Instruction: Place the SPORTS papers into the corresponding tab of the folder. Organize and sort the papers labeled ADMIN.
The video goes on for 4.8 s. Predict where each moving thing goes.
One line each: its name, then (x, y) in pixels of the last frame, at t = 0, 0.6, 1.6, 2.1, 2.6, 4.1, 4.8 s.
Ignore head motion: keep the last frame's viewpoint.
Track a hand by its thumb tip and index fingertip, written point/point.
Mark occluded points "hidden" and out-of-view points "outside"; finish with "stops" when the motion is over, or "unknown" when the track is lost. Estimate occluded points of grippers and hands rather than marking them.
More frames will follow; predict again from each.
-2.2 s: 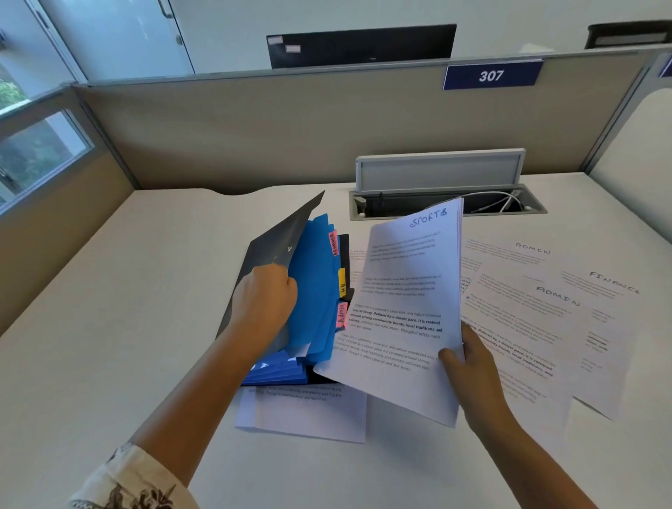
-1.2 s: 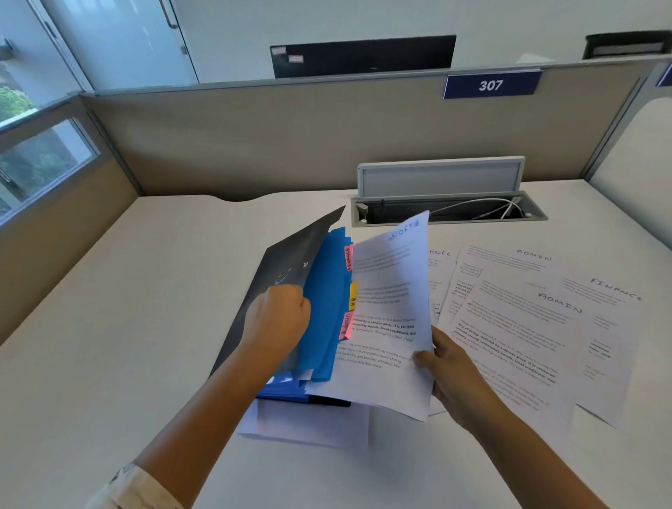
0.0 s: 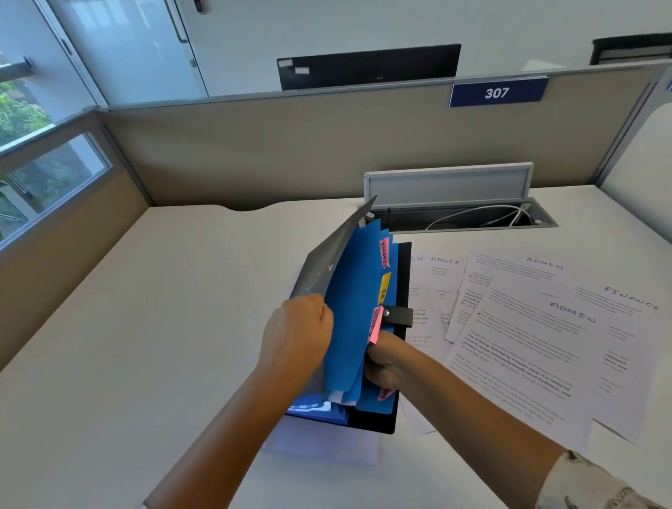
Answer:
black expanding folder with blue dividers: (346, 320) (272, 277) (210, 331) stops
ADMIN sheet: (525, 359) (525, 359) (525, 359) (525, 359) (525, 359) (537, 339) (362, 351)
left hand: (317, 300)/(310, 326) (215, 255)/(218, 279) (261, 339)/(258, 352) (326, 385)/(308, 370) (323, 393)/(312, 378) (321, 395)/(317, 387) (319, 372)/(329, 373)
right hand: (343, 331)/(338, 336) (402, 328)/(391, 318) (419, 387)/(408, 362) (467, 390)/(478, 367) (464, 401)/(492, 360) (481, 365)/(489, 334) (372, 395)/(353, 383)

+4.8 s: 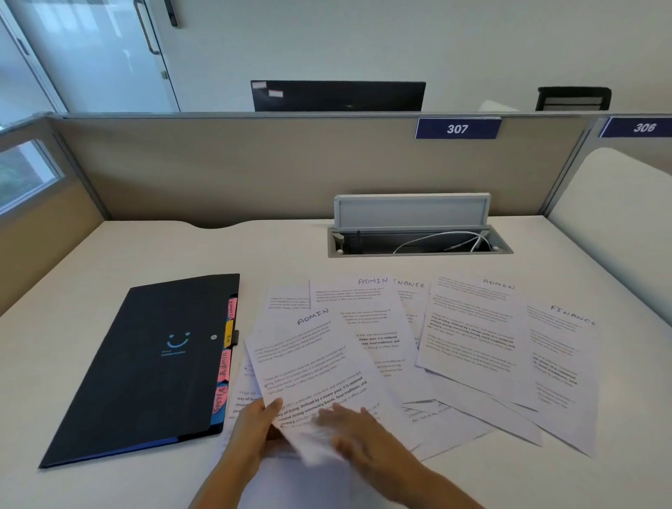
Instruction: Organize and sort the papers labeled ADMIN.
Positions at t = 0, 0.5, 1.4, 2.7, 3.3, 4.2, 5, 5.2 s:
ADMIN sheet: (320, 383) (326, 404) (327, 401) (320, 310) (322, 309) (259, 349) (260, 307) (267, 282)
ADMIN sheet: (368, 331) (368, 331) (371, 328) (331, 403) (332, 403) (279, 419) (276, 337) (282, 308)
ADMIN sheet: (476, 338) (476, 338) (476, 338) (476, 337) (478, 337) (341, 379) (347, 365) (363, 329)
left hand: (279, 402)/(289, 402) (277, 402)/(287, 401) (277, 402)/(286, 403) (280, 401)/(286, 402) (279, 401)/(285, 402) (276, 396)/(289, 405) (293, 377)/(297, 363) (309, 357)/(315, 342)
right hand: (333, 427)/(314, 414) (404, 359)/(425, 356) (401, 345)/(408, 346) (422, 372)/(448, 344) (455, 367)/(456, 345) (328, 471)/(313, 444) (401, 371)/(395, 355) (413, 350)/(411, 330)

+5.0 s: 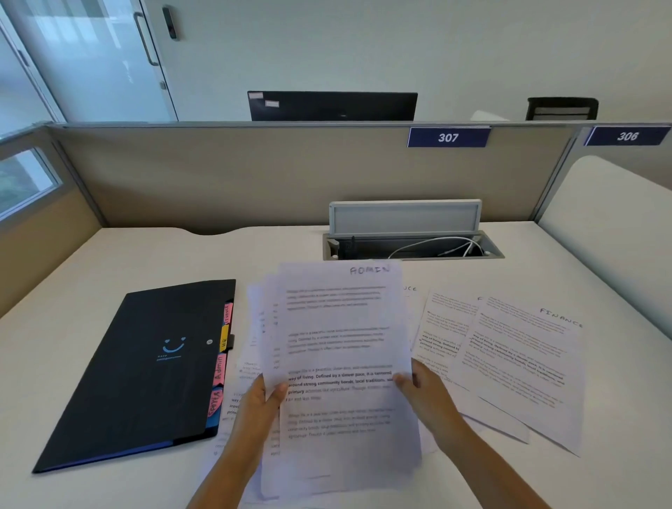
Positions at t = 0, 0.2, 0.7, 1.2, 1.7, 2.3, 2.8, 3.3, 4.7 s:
ADMIN sheet: (255, 310) (262, 285) hidden hidden hidden hidden hidden hidden hidden
ADMIN sheet: (270, 336) (276, 306) hidden hidden hidden hidden hidden hidden hidden
ADMIN sheet: (341, 367) (355, 331) (375, 342) (378, 330) (381, 357) (386, 362) (387, 361) (395, 354) (406, 362)
ADMIN sheet: (239, 394) (239, 394) (239, 394) (239, 394) (239, 394) (280, 395) (280, 392) (279, 391) (328, 331)
left hand: (287, 379)/(291, 365) (303, 358)/(309, 343) (322, 355)/(319, 343) (323, 354)/(331, 341) (317, 398)/(307, 371) (342, 475)/(307, 407) (340, 458)/(304, 397) (336, 449)/(298, 421) (326, 402)/(348, 361)
right hand: (394, 372)/(388, 357) (404, 350)/(403, 331) (396, 379)/(405, 355) (408, 383)/(404, 372) (420, 389)/(417, 372) (425, 389)/(423, 379) (425, 389)/(424, 377) (430, 389)/(430, 375) (427, 401)/(421, 379)

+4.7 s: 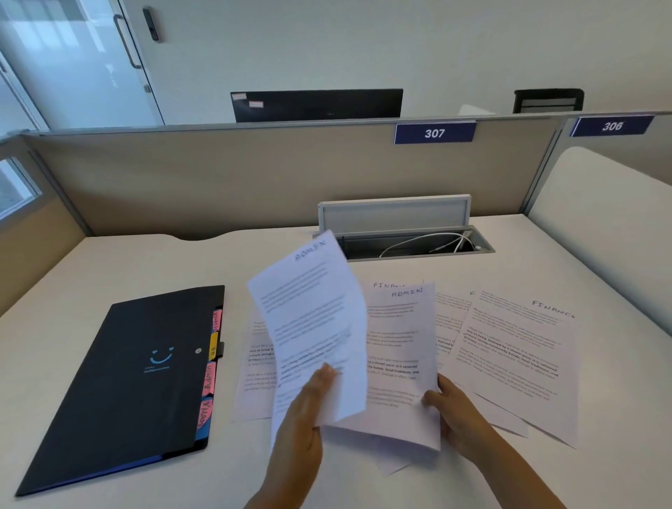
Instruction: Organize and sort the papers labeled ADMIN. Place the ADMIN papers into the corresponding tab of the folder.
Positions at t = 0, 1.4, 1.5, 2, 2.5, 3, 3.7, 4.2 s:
ADMIN sheet: (315, 336) (349, 354) (348, 343) (349, 356) (353, 348) (354, 342) (362, 373) (362, 375)
left hand: (316, 408)/(336, 366) (312, 375)/(311, 367) (309, 368)/(310, 360) (318, 359)/(307, 332) (321, 348)/(313, 331) (320, 373)/(321, 362) (212, 401)/(173, 386) (180, 398)/(171, 387)
right hand: (419, 401)/(412, 379) (382, 365)/(383, 340) (385, 357)/(385, 337) (388, 374)/(385, 337) (395, 354)/(398, 320) (382, 380)/(388, 384) (394, 410)/(392, 379) (396, 409)/(394, 379)

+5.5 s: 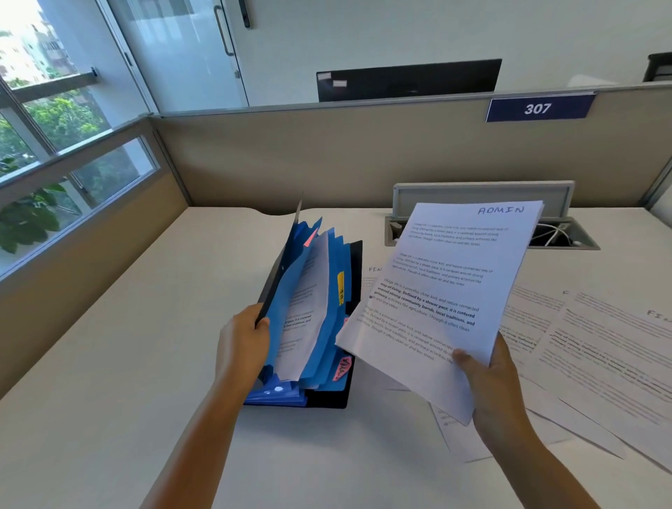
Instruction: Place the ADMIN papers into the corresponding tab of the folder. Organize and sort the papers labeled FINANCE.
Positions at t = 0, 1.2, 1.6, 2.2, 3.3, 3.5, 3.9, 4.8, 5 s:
black expanding folder with blue dividers: (302, 315) (291, 325) (294, 327) (332, 333) (255, 324) (250, 325) (244, 326) stops
ADMIN sheet: (441, 304) (362, 332) (391, 337) (386, 296) hidden hidden hidden hidden hidden
FINANCE sheet: (609, 369) (609, 369) (609, 369) (609, 369) (609, 369) (609, 369) (609, 369) (638, 365) (640, 363)
left hand: (258, 315)/(270, 317) (290, 327)/(297, 327) (296, 324)/(300, 324) (310, 327)/(315, 314) (266, 339)/(264, 331) (275, 345)/(271, 340) (284, 368)/(276, 350) (369, 386)/(361, 388) (367, 391)/(363, 398)
right hand: (454, 345)/(470, 317) (371, 371)/(372, 332) (387, 380)/(383, 347) (352, 354)/(347, 348) (403, 408)/(383, 407) (428, 406)/(414, 402) (504, 390)/(536, 360) (548, 383)/(582, 366) (567, 386)/(581, 372)

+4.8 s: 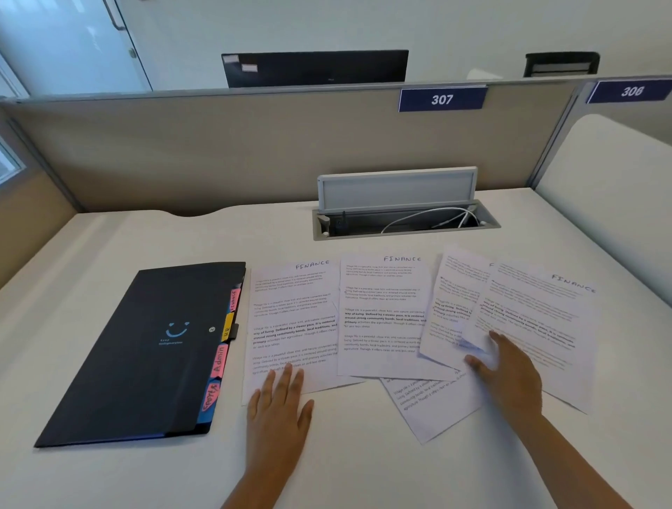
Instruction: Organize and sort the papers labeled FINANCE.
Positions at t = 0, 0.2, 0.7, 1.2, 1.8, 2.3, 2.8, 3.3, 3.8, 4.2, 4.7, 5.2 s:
FINANCE sheet: (533, 331) (535, 328) (478, 320) (337, 356) (341, 363) (339, 363) (336, 367) (309, 379) (305, 444) (280, 352) (341, 189) (349, 209)
FINANCE sheet: (452, 310) (452, 310) (452, 310) (452, 310) (483, 324) (482, 325) (482, 324) (373, 340) (347, 368) (354, 375) (352, 289) (353, 318)
left hand: (305, 392)/(299, 393) (303, 398)/(301, 404) (309, 405)/(310, 401) (295, 379)/(303, 374) (292, 384)/(301, 376) (291, 383)/(301, 377) (290, 382)/(299, 378) (291, 381)/(300, 380) (300, 383)/(303, 378) (297, 385)/(301, 370) (289, 327)/(295, 308) (306, 327)/(301, 309)
right hand: (467, 355)/(493, 335) (483, 355)/(493, 340) (458, 327)/(459, 322) (339, 421)/(336, 407) (414, 355)/(447, 324) (433, 354)/(440, 339) (445, 342)/(442, 318) (373, 385)/(357, 355) (345, 427)/(327, 423) (397, 351)/(406, 322) (417, 300)/(411, 283) (406, 316)/(403, 298)

